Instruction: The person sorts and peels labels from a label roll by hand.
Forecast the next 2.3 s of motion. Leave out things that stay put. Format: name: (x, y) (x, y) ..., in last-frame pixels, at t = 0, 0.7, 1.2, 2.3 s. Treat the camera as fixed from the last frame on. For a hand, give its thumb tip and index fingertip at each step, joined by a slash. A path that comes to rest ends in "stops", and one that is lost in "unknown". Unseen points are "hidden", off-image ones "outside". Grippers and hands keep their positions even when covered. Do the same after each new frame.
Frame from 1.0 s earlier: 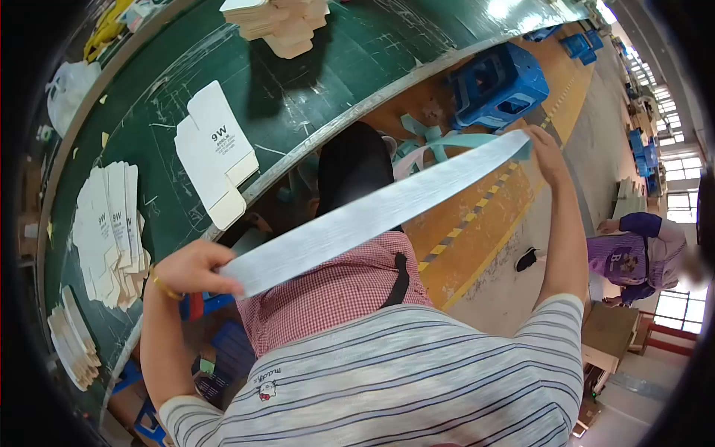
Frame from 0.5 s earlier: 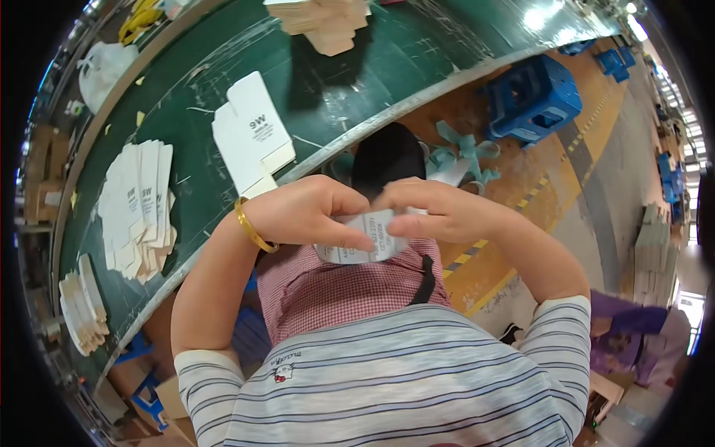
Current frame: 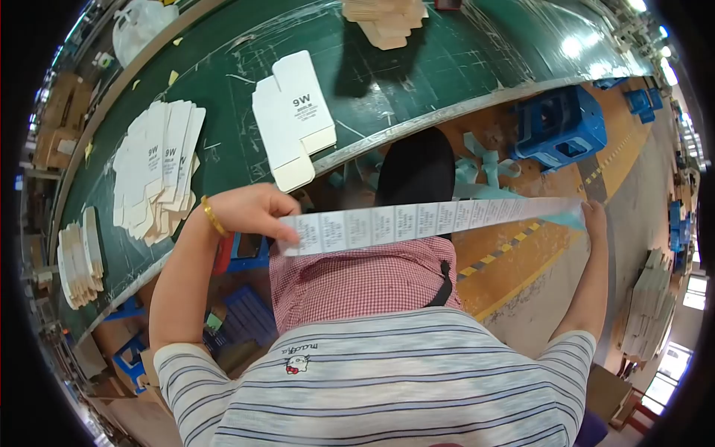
long strip of white labels: (430, 219) (416, 203) (423, 217) (491, 194)
left hand: (297, 244)/(289, 238) (297, 225)/(291, 221) (397, 222)/(383, 210) (329, 165)/(329, 168)
right hand: (583, 203)/(586, 203) (581, 181)/(577, 185) (469, 188)/(456, 194) (666, 220)/(659, 213)

